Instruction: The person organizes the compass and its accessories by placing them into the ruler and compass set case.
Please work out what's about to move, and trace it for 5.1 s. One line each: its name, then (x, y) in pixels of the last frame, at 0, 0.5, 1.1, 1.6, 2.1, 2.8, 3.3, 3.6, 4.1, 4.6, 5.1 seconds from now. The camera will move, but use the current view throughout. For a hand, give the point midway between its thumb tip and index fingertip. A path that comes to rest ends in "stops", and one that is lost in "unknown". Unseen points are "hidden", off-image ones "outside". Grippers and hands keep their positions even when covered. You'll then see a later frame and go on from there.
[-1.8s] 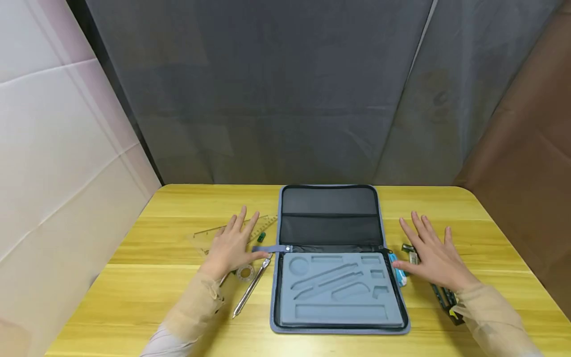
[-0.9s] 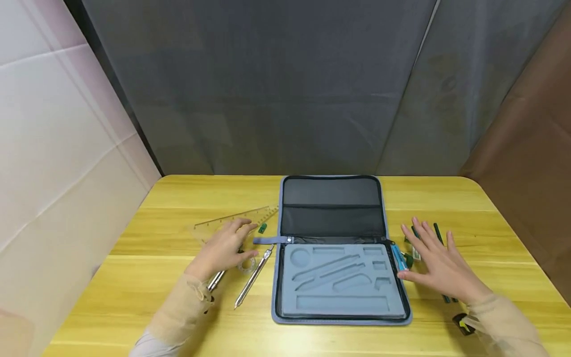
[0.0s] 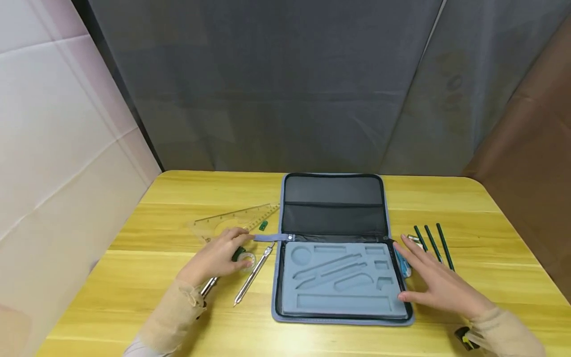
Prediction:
clear tape roll: (247, 261) (247, 261) (247, 261) (247, 261) (248, 261) (247, 261) (248, 260) (248, 258) (255, 254) (263, 248) (274, 245)
left hand: (243, 248) (242, 255) (242, 259) (242, 261) (242, 262) (241, 263) (240, 261) (242, 259) (247, 254) (256, 248) (267, 245)
right hand: (382, 267) (382, 277) (380, 285) (380, 289) stops

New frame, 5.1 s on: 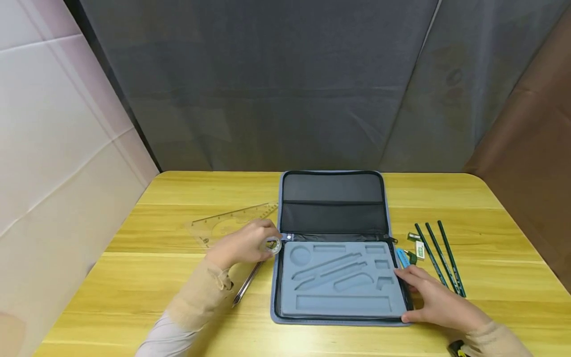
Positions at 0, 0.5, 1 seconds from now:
clear tape roll: (272, 245) (282, 246) (290, 247)
left hand: (265, 245) (275, 245) (282, 246)

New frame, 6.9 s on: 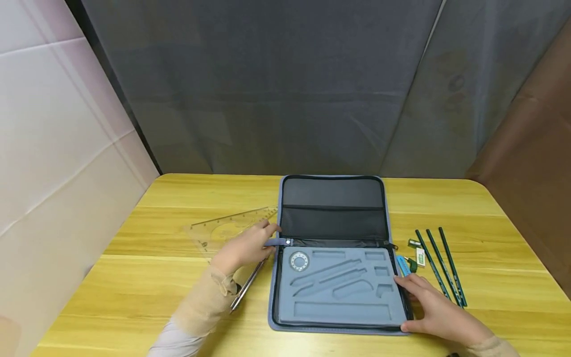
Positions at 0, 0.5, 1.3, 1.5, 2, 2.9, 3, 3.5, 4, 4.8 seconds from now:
left hand: (266, 239) (248, 239) (223, 245) (220, 251) (218, 262) (215, 271) stops

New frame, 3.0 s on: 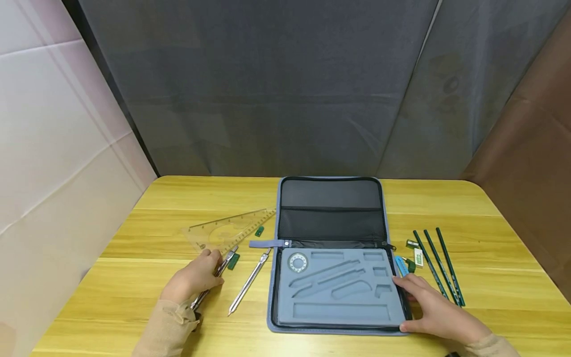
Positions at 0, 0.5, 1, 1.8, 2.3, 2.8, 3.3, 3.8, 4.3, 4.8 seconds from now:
thick silver compass: (213, 280) (213, 279) (214, 278) (213, 278) (211, 278) (209, 274) (223, 272) (244, 268) (271, 269) (287, 269)
left hand: (213, 273) (213, 273) (213, 273) (211, 271) (210, 272) (208, 266) (222, 265) (243, 260) (264, 262) (279, 264)

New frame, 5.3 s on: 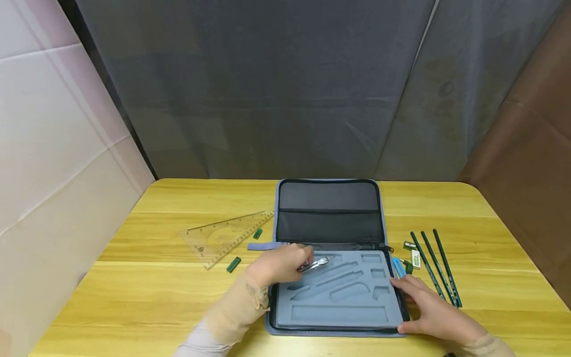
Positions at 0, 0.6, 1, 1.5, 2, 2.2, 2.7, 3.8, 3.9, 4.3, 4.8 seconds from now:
thick silver compass: (300, 271) (315, 272) (320, 272) (324, 273) (326, 273) (327, 273) (327, 273) (326, 275) stops
left hand: (291, 267) (305, 268) (310, 269) (312, 270) (315, 271) (316, 271) (317, 270) (319, 276) (318, 276) (319, 276) (307, 272)

